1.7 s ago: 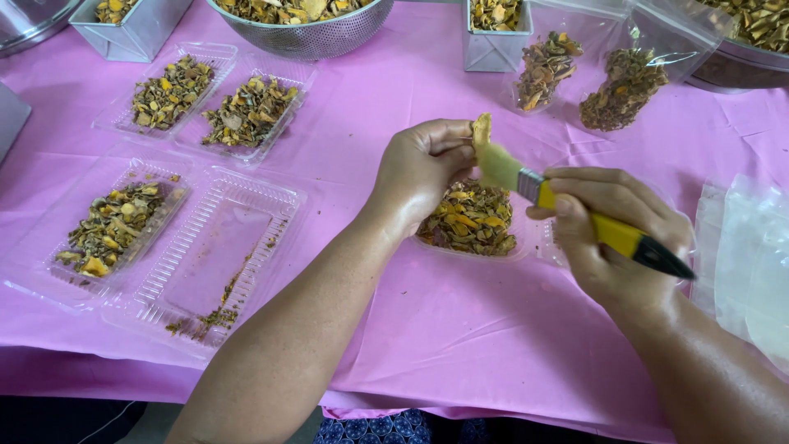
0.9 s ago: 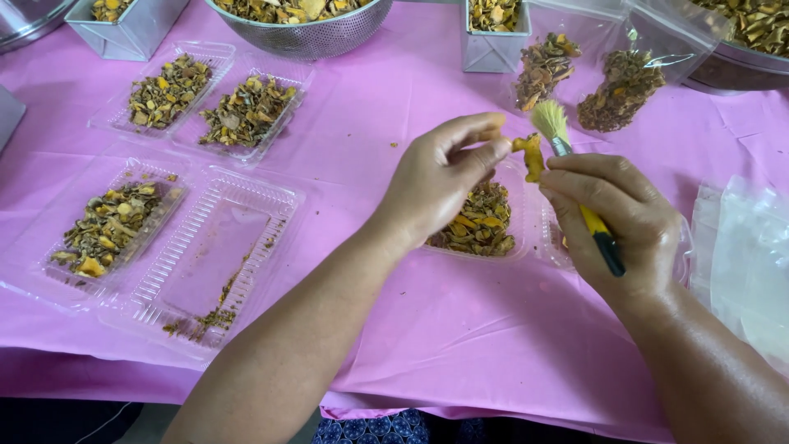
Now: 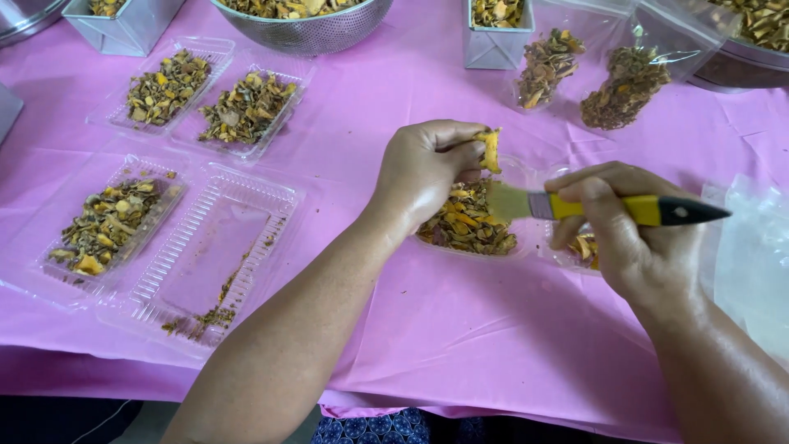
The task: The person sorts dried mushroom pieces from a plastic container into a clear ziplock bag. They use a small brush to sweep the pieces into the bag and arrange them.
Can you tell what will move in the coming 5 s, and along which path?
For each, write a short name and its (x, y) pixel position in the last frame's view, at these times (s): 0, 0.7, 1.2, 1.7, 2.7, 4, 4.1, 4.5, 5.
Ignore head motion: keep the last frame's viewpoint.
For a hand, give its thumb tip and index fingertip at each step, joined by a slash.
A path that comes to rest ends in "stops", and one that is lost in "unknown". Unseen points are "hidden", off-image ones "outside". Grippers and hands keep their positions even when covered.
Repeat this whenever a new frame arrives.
yellow-handled brush: (604, 207) (622, 200) (707, 159) (705, 151) (646, 178) (556, 195) (560, 193) (547, 193) (597, 222)
orange dried mushroom slice: hidden hidden hidden hidden hidden (518, 192) (520, 182) (509, 177) (477, 161)
left hand: (485, 147)/(493, 129) (486, 150)/(495, 135) (491, 156)/(500, 145) (576, 186)/(596, 170) (456, 216)/(453, 207) (504, 193)/(519, 186) (514, 187)/(525, 173) (504, 174)/(511, 166) (476, 155)/(483, 150)
right hand: (588, 180)/(563, 200) (608, 168)/(579, 192) (721, 124)/(672, 140) (714, 118)/(678, 132) (640, 149)/(618, 164) (525, 196)/(520, 186) (536, 191)/(530, 183) (534, 196)/(528, 182) (577, 203)/(564, 199)

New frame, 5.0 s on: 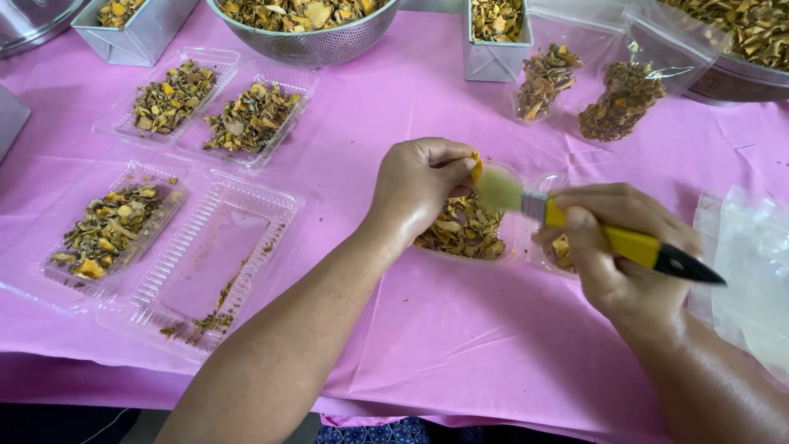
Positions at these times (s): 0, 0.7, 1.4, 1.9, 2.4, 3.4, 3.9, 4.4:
yellow-handled brush: (594, 228) (684, 165) (653, 166) (644, 181) (602, 198) (619, 200) (642, 180) (694, 154)
orange dried mushroom slice: (476, 169) (509, 184) hidden hidden hidden hidden hidden hidden
left hand: (474, 163)/(482, 158) (512, 178)/(521, 177) (481, 219)/(466, 228) (469, 219)/(490, 204) (477, 176)/(484, 151) (472, 188)/(477, 166) (475, 190)/(489, 165) (563, 215)/(556, 213)
right hand: (574, 209)/(561, 205) (679, 133)/(658, 140) (642, 142)/(631, 156) (627, 155)/(611, 157) (586, 183)/(568, 181) (606, 182)/(585, 176) (636, 169)/(616, 155) (694, 125)/(674, 132)

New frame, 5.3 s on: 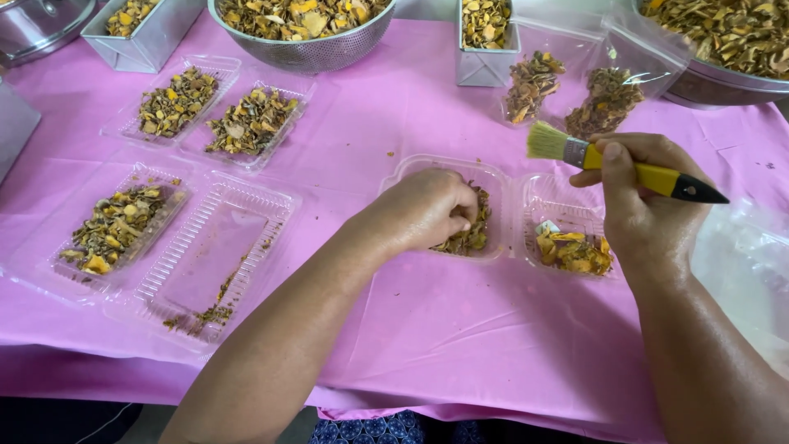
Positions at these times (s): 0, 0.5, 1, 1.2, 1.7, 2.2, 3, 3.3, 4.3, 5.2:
yellow-handled brush: (623, 166) (605, 177) (572, 200) (566, 198) (567, 204) (533, 226) (639, 158) (638, 160) (567, 195) (552, 198)
thin curved dried mushroom slice: hidden hidden hidden hidden hidden hidden hidden hidden (455, 186) (455, 168)
left hand: (459, 222)/(468, 225) (449, 212)/(455, 210) (441, 180)/(463, 124) (446, 184)/(477, 114) (450, 167)/(434, 107) (446, 179)/(438, 132) (580, 228)/(571, 227) (450, 215)/(467, 221) (451, 188)/(460, 183) (442, 173)/(454, 165)
right hand: (612, 142)/(596, 147) (590, 153)/(577, 152) (554, 185)/(542, 183) (547, 184)/(534, 183) (546, 191)/(542, 185) (510, 222)/(501, 210) (626, 137)/(617, 143) (625, 139)/(614, 145) (556, 195)/(540, 181) (534, 197)/(520, 187)

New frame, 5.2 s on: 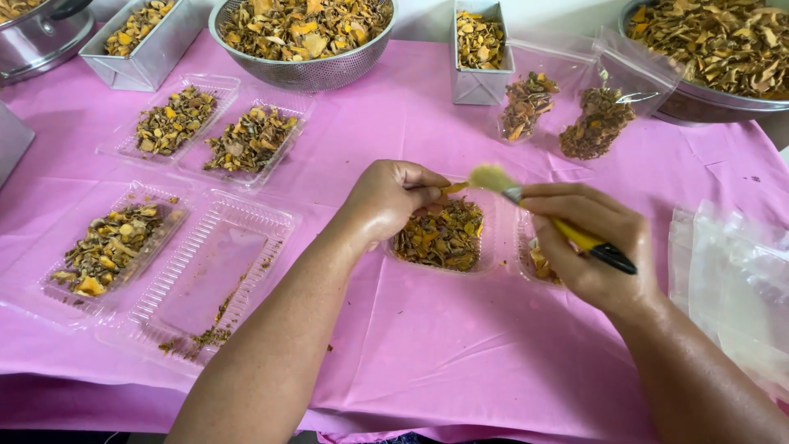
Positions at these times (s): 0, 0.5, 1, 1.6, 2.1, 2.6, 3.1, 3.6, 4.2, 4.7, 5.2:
yellow-handled brush: (554, 218) (517, 251) (624, 172) (618, 179) (604, 188) (562, 209) (579, 195) (548, 212) (556, 241) (617, 187) (615, 178)
thin curved dried mushroom slice: (454, 187) (460, 186) (494, 209) hidden hidden hidden hidden hidden hidden hidden hidden
orange dried mushroom slice: hidden hidden hidden hidden hidden hidden (478, 190) (513, 204) (461, 181) (488, 208) hidden
left hand: (441, 193)/(453, 184) (439, 194)/(454, 186) (483, 217)/(487, 209) (433, 222)/(443, 228) (403, 244)/(416, 242) (454, 197)/(463, 188) (470, 196)/(478, 190) (493, 196)/(502, 196) (457, 180)/(460, 169) (480, 208)/(487, 200) (517, 219)/(517, 215)
right hand: (536, 218)/(522, 208) (504, 254)/(487, 245) (615, 167)/(605, 157) (610, 172)/(600, 165) (593, 178)/(583, 170) (545, 204)/(532, 193) (561, 192)/(558, 180) (529, 210)/(523, 207) (531, 230)/(524, 222) (604, 182)/(597, 167) (597, 172)/(594, 161)

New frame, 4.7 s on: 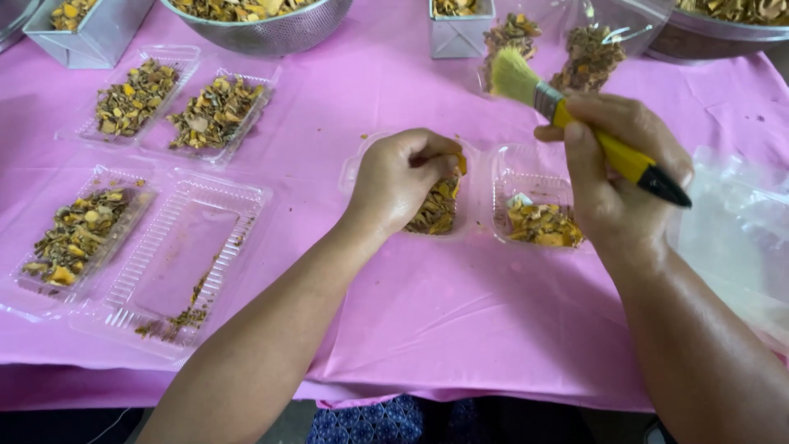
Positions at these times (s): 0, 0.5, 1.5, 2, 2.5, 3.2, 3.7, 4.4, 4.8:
yellow-handled brush: (588, 128) (590, 119) (555, 152) (543, 162) (535, 166) (505, 197) (526, 163) (513, 156) (535, 184)
yellow dried mushroom piece: hidden hidden hidden hidden hidden (422, 144) (451, 135) (480, 162) (442, 131)
left hand: (453, 164)/(460, 155) (493, 173)/(492, 169) (411, 193)/(422, 184) (387, 164)/(436, 137) (400, 168)/(418, 132) (414, 140)/(422, 119) (444, 138)/(449, 92) (476, 157)/(489, 156) (426, 141)/(449, 130)
right hand: (574, 123)/(567, 107) (570, 114)/(567, 101) (533, 146)/(527, 134) (523, 158)/(516, 142) (515, 162)/(506, 151) (485, 196)/(475, 188) (510, 166)/(500, 145) (506, 179)/(493, 152) (514, 166)/(498, 158)

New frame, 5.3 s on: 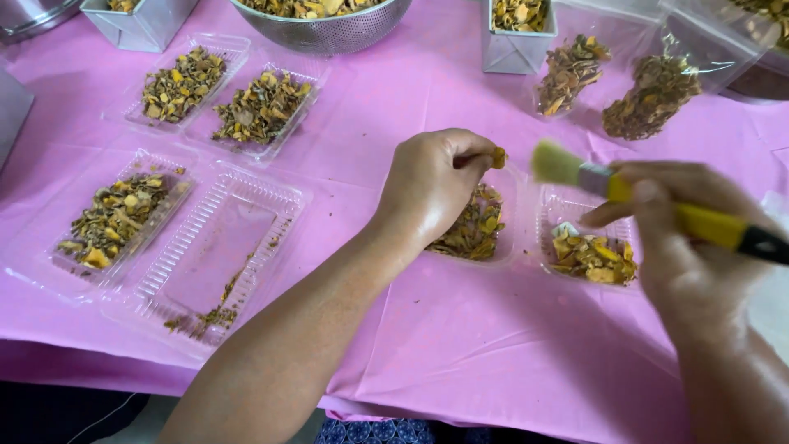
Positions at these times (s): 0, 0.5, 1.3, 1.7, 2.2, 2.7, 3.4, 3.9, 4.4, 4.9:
yellow-handled brush: (658, 205) (713, 171) (688, 171) (675, 182) (642, 196) (588, 211) (601, 213) (621, 218) (631, 205) (711, 164)
yellow dried mushroom piece: (498, 158) (553, 199) hidden hidden hidden hidden hidden hidden hidden hidden
small brown dried mushroom piece: hidden hidden hidden hidden hidden (476, 175) (496, 168) (497, 156) (508, 159) hidden
left hand: (493, 158)/(504, 158) (543, 192)/(545, 204) (459, 226)/(471, 226) (468, 193)/(466, 206) (465, 194)/(478, 199) (459, 173)/(497, 127) (488, 168)/(496, 124) (484, 156)/(494, 120) (501, 159)/(500, 125) (580, 208)/(608, 187)
right hand: (636, 181)/(623, 179) (700, 142)/(678, 139) (673, 152)/(655, 152) (656, 155)/(640, 157) (618, 175)/(600, 172) (570, 196)/(551, 193) (584, 199)/(567, 192) (598, 204)/(584, 205) (606, 185)/(592, 177) (699, 139)/(681, 142)

